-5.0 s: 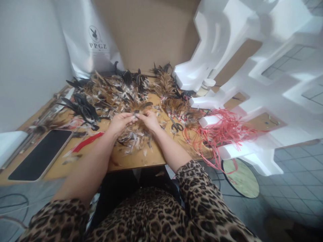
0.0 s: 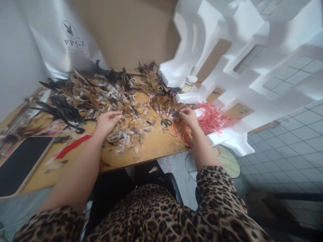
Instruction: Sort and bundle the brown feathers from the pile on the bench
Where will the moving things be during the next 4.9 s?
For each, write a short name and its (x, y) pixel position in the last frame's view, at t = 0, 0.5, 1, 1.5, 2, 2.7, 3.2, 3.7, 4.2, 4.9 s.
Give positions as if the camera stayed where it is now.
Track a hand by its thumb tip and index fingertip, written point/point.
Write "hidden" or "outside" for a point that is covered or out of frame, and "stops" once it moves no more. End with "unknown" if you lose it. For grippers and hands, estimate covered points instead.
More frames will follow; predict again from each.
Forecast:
right hand: (180, 114)/(179, 113) (182, 116)/(180, 118) (181, 109)/(179, 109) (179, 105)/(179, 105) (189, 95)/(187, 96) (167, 109)/(171, 103) (161, 111)/(166, 105) (166, 108)/(172, 100) (156, 111)/(161, 103) (154, 107)/(158, 99)

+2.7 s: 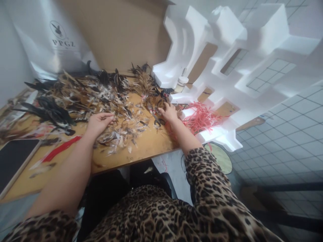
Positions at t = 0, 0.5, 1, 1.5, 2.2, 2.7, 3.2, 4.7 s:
left hand: (115, 118)/(114, 115) (117, 118)/(116, 116) (116, 118)/(115, 115) (115, 117)/(114, 115) (112, 115)/(112, 113) (103, 111)/(104, 110) (101, 111)/(103, 111) (110, 116)/(112, 118)
right hand: (160, 108)/(164, 103) (154, 111)/(160, 105) (159, 108)/(164, 100) (150, 111)/(154, 103) (147, 107)/(151, 99) (119, 114)/(117, 114) (119, 119)/(118, 120) (111, 115)/(113, 116)

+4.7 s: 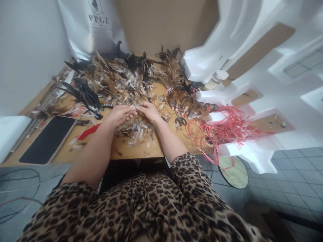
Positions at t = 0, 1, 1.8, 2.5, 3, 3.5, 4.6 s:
small bunch of brown feathers: (134, 106) (128, 101) (129, 101) (134, 102) stops
left hand: (134, 108)/(136, 110) (125, 101)/(125, 100) (128, 102)/(128, 101) (131, 105)/(131, 103) (134, 107)/(133, 106) stops
right hand: (136, 107)/(137, 108) (141, 111)/(142, 110) (138, 105)/(140, 106) (138, 107)/(140, 107) (134, 108)/(137, 108) (138, 103)/(141, 106) (138, 103)/(140, 105)

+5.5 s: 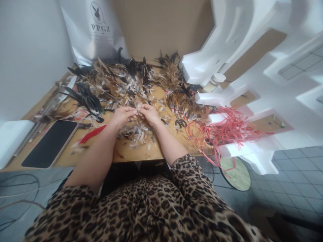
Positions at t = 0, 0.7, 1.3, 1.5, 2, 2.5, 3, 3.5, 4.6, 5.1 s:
right hand: (137, 108)/(139, 110) (137, 108)/(139, 110) (139, 106)/(141, 108) (138, 106)/(142, 109) (136, 109)/(138, 110) (135, 109)/(138, 111) (135, 109)/(138, 111) (158, 104)/(158, 106) (141, 105)/(141, 106) (137, 111)/(135, 112)

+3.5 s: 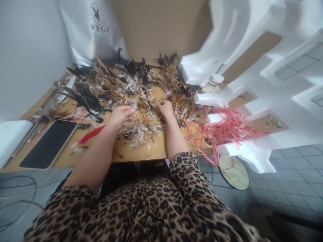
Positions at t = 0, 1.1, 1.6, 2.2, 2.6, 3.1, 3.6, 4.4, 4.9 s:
left hand: (136, 110)/(134, 111) (134, 110)/(134, 109) (134, 110)/(133, 110) (131, 106)/(129, 106) (133, 108)/(131, 107) (136, 111)/(134, 110) stops
right hand: (157, 104)/(158, 106) (140, 105)/(141, 106) (136, 111)/(135, 112) (134, 110)/(136, 115) (134, 106)/(137, 108) (137, 105)/(139, 108) (137, 106)/(141, 106) (136, 108)/(138, 106) (136, 107)/(137, 109)

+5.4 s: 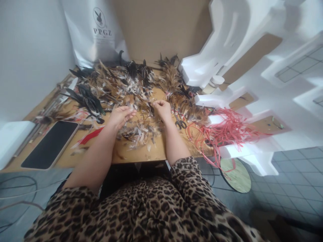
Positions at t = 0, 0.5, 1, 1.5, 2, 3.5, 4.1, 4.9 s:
dark brown feather: hidden hidden hidden hidden hidden (151, 107) (144, 104) (142, 106)
right hand: (153, 103)/(153, 104) (150, 112)/(149, 113) (138, 108)/(141, 112) (138, 108)/(139, 107) (137, 110)/(138, 110) (152, 111)/(154, 112) (144, 107)/(148, 108) (138, 109)/(143, 112)

